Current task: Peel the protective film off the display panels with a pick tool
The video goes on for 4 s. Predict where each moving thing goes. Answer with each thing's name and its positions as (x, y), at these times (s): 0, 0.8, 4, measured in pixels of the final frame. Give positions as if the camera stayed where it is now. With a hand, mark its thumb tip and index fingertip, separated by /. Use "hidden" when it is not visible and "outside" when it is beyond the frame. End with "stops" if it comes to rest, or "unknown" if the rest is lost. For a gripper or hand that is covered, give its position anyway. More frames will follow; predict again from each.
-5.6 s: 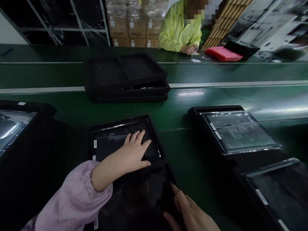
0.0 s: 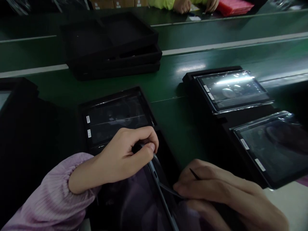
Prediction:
black pick tool: (205, 184) (220, 200) (174, 149)
display panel with two labels: (140, 196) (139, 194) (279, 135)
black two-slot foam tray: (10, 112) (10, 112) (112, 135)
display panel with one label: (3, 99) (3, 99) (106, 102)
right hand: (184, 198)/(179, 198) (188, 214)/(188, 206) (156, 136)/(166, 141)

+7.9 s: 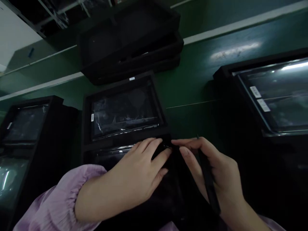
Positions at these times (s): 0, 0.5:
black pick tool: (208, 176) (157, 124)
display panel with one label: (132, 189) (126, 172)
display panel with one label: (125, 112) (116, 115)
left hand: (167, 167)/(172, 149) (133, 90)/(139, 92)
right hand: (181, 147)/(181, 152) (144, 117)/(153, 122)

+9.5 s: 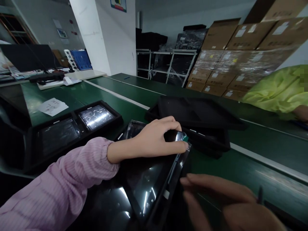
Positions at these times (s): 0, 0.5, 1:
black pick tool: hidden (275, 194) (259, 208)
left hand: (187, 144)/(177, 141) (190, 148)/(178, 143) (193, 151)/(182, 144)

